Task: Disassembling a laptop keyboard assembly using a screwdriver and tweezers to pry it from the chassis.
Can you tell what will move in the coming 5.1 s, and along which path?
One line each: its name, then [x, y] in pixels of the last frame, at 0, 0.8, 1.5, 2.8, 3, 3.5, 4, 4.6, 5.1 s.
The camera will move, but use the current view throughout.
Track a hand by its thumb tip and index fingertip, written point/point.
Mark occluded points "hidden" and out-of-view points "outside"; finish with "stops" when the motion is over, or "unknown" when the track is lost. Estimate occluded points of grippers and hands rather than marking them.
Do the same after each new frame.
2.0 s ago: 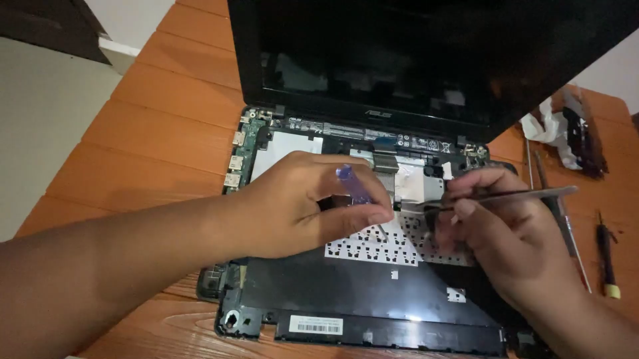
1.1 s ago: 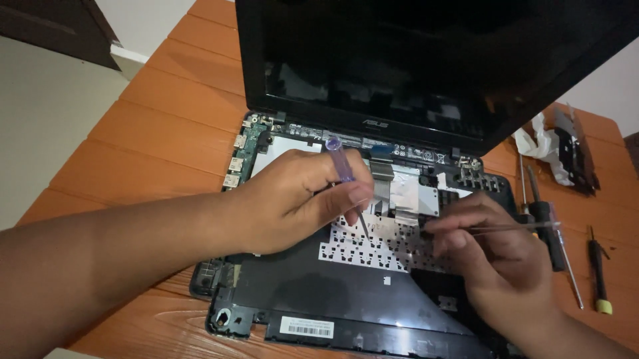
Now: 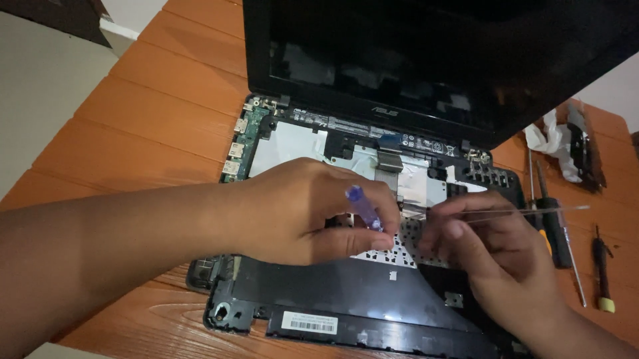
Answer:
long metal tweezers: [504, 212] [476, 272] [471, 280] [474, 267] [475, 266] [475, 267] stops
right hand: [451, 223]/[437, 215] [418, 268]/[417, 255] [410, 276]/[410, 259] [412, 270]/[415, 253] stops

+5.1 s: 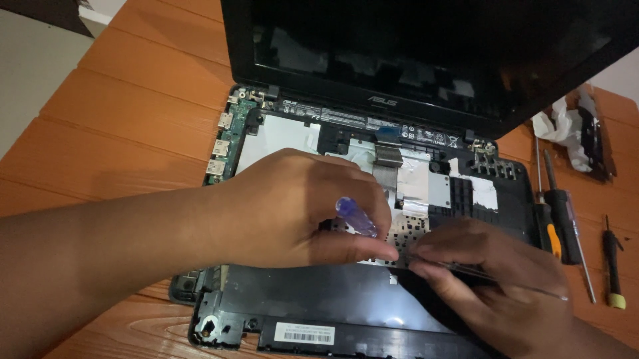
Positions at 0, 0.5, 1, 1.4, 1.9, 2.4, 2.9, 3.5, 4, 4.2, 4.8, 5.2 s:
purple-handled screwdriver: [366, 227] [366, 227] [366, 226] [365, 216] [366, 213] [367, 215] [366, 212] [365, 211] [366, 210] [366, 211] [366, 215] [367, 216]
long metal tweezers: [485, 276] [487, 260] [498, 268] [504, 263] [493, 270] [492, 269] [485, 272] [495, 272] stops
left hand: [386, 263]/[383, 237] [386, 262]/[382, 236] [388, 261]/[383, 239] [386, 251]/[383, 230] [389, 247]/[384, 226] [389, 249]/[384, 226] [390, 245]/[384, 222] [387, 245]/[383, 225] [391, 243]/[381, 222] [391, 241]/[381, 220] [389, 245]/[386, 228] [388, 250]/[386, 226]
right hand: [413, 274]/[421, 257] [408, 262]/[419, 250] [417, 263]/[421, 251] [428, 252]/[431, 247] [416, 257]/[423, 249] [416, 258]/[423, 250] [416, 259]/[421, 253] [420, 255]/[423, 249] stops

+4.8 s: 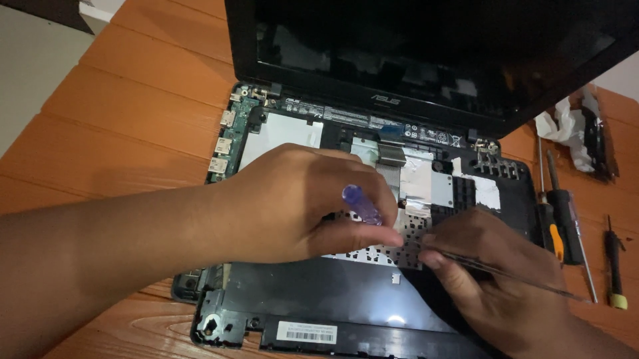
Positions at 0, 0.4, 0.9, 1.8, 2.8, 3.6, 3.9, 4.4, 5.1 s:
purple-handled screwdriver: [369, 214] [370, 216] [370, 215] [369, 216] [369, 198] [368, 200] stops
long metal tweezers: [499, 272] [500, 273] [504, 268] [497, 268] [500, 267] [512, 264] [508, 258] stops
left hand: [392, 245]/[389, 227] [391, 250]/[389, 226] [392, 248]/[387, 225] [392, 248]/[389, 227] [394, 227]/[380, 209] [393, 229]/[376, 213] [392, 233]/[380, 214] stops
right hand: [425, 256]/[427, 248] [426, 256]/[428, 248] [433, 252]/[433, 246] [422, 253]/[426, 251] [425, 254]/[428, 249] [439, 248]/[435, 241] [436, 246]/[434, 246] stops

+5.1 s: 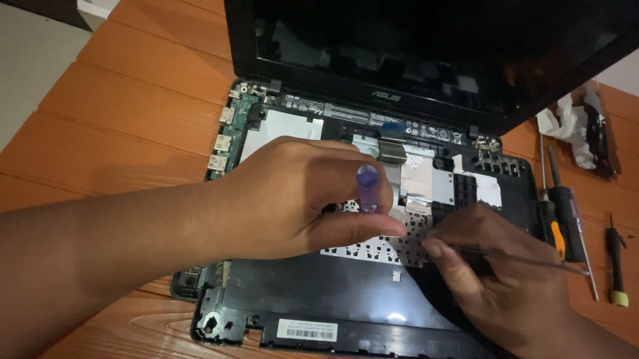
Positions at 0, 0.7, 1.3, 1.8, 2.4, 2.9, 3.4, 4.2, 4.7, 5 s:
purple-handled screwdriver: [368, 201] [369, 200] [368, 225] [368, 226] [366, 242] [366, 240] [366, 240] [371, 234] [370, 225] [369, 231]
long metal tweezers: [504, 256] [503, 268] [500, 270] [492, 285] [498, 271] [499, 273] [495, 274] [500, 266] [501, 286] [499, 282]
left hand: [392, 235]/[380, 214] [391, 233]/[377, 214] [391, 265]/[388, 243] [390, 264]/[389, 242] [386, 285]/[391, 262] [386, 280]/[394, 260] [387, 283]/[399, 268] [387, 275]/[398, 264] [387, 268]/[396, 259] [383, 274]/[400, 261]
right hand: [432, 242]/[430, 242] [425, 256]/[427, 251] [424, 260]/[424, 254] [417, 267]/[415, 263] [422, 259]/[419, 255] [426, 259]/[422, 258] [423, 263]/[416, 260] [431, 258]/[426, 257] [417, 271]/[414, 271] [424, 268]/[421, 267]

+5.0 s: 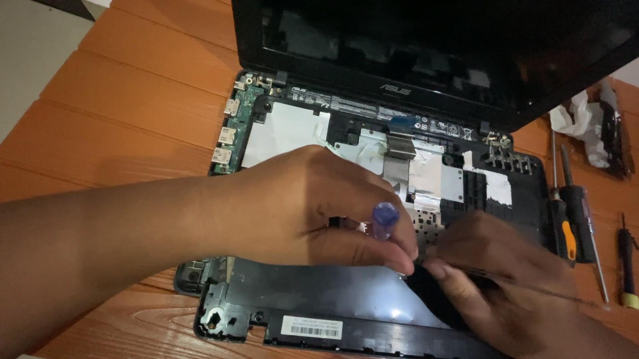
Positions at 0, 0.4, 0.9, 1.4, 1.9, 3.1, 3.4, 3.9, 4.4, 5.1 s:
purple-handled screwdriver: [382, 228] [379, 233] [381, 233] [377, 233] [378, 247] [382, 218] [383, 221] [385, 199] [381, 197] [380, 195]
long metal tweezers: [512, 282] [513, 283] [512, 284] [514, 285] [514, 284] [508, 272] [507, 273] [505, 261] [503, 262] [507, 266]
left hand: [397, 273]/[413, 260] [395, 282]/[424, 262] [395, 282]/[424, 262] [398, 280]/[425, 263] [394, 289]/[423, 271] [403, 257]/[414, 251] [398, 259]/[413, 254] [389, 242]/[411, 232] [389, 231]/[408, 231] [396, 231]/[405, 228]
right hand: [434, 267]/[430, 266] [431, 266]/[425, 261] [432, 266]/[427, 259] [433, 267]/[427, 260] [434, 268]/[426, 259] [430, 258]/[431, 257] [431, 257]/[432, 256] [444, 261]/[431, 245] [439, 257]/[436, 247] [434, 253]/[428, 253]

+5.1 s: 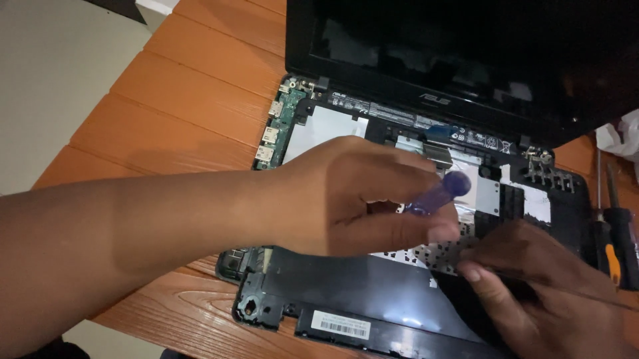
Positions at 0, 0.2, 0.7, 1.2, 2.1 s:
purple-handled screwdriver: [427, 201] [430, 199] [425, 205] [425, 212] [429, 221]
left hand: [444, 237]/[449, 235] [446, 234]/[454, 231] [448, 238]/[449, 238] [450, 241]/[452, 240] [455, 248]/[460, 236]

